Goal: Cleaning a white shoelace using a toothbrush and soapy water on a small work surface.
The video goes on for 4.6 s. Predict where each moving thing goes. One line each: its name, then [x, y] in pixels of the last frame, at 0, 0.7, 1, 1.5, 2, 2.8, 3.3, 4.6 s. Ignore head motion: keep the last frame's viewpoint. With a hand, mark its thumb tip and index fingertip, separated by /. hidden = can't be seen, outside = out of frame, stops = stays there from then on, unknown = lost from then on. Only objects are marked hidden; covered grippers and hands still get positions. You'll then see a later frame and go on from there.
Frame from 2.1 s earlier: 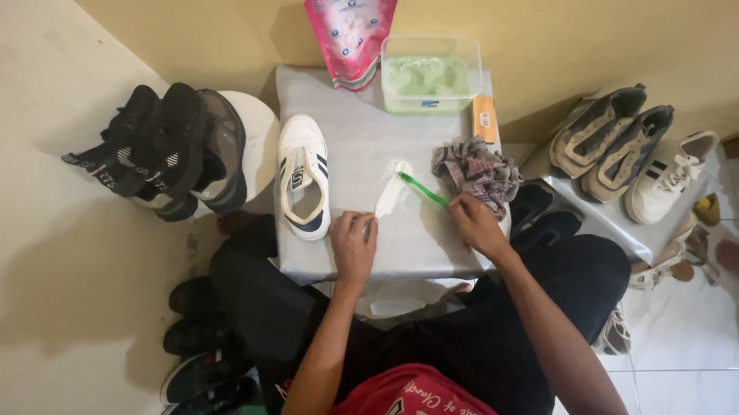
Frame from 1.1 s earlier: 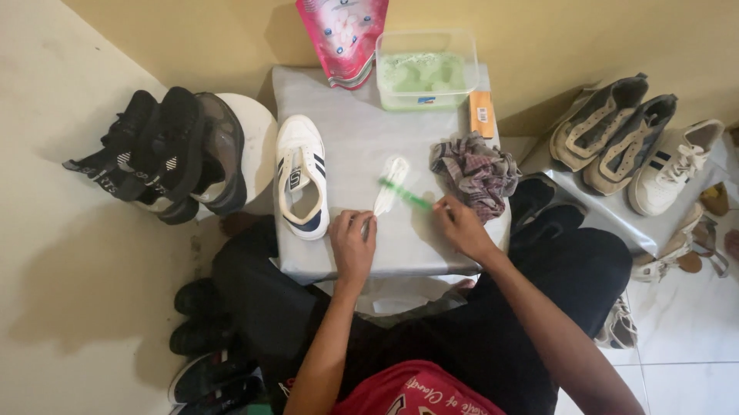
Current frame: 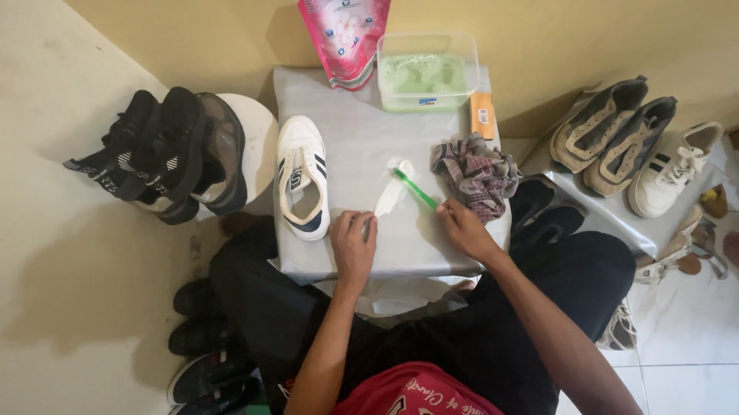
green toothbrush: [420, 193] [429, 185] [430, 187] [417, 203] [419, 205] [420, 205] [425, 196] [416, 208]
right hand: [439, 209]/[440, 219] [449, 201]/[440, 208] [447, 202]/[439, 212] [442, 214]/[442, 230] [445, 214]/[447, 233] [444, 217]/[444, 233] [448, 208]/[445, 224] [440, 219]/[440, 230]

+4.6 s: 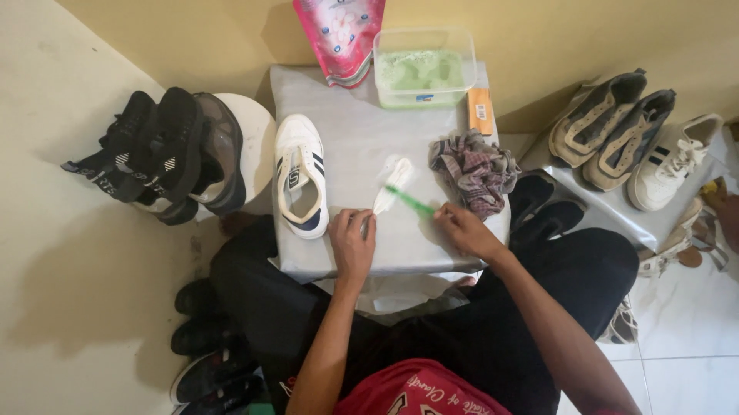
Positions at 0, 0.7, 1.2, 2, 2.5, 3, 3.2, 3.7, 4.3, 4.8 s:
green toothbrush: [415, 204] [411, 204] [419, 192] [428, 184] [414, 206] [411, 202] [421, 194] [420, 208] [421, 192] [418, 208]
right hand: [438, 215]/[439, 225] [437, 217]/[436, 218] [441, 207]/[443, 213] [447, 198]/[446, 210] [443, 213]/[442, 220] [437, 215]/[441, 219] [446, 208]/[449, 213] [448, 216]/[451, 219] [447, 206]/[451, 213] [446, 214]/[449, 222]

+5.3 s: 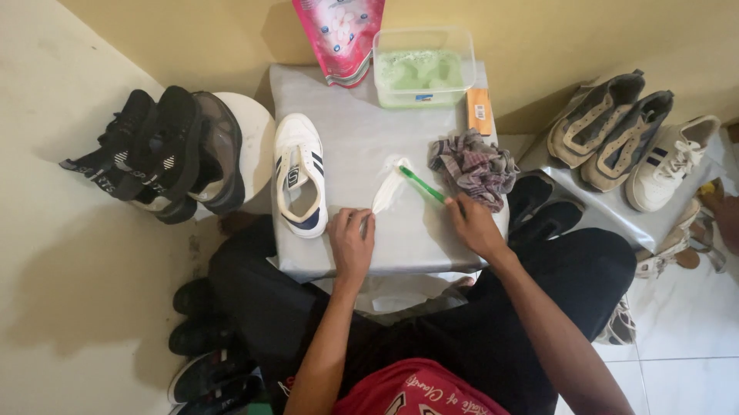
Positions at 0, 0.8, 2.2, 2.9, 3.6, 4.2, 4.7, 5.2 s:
green toothbrush: [426, 187] [415, 208] [426, 187] [409, 213] [413, 213] [414, 201] [421, 192] [425, 190]
right hand: [450, 203]/[453, 213] [441, 217]/[442, 235] [447, 203]/[446, 217] [439, 218]/[440, 225] [440, 217]/[444, 222] [443, 208]/[444, 217] [447, 206]/[448, 213] [449, 201]/[451, 211]

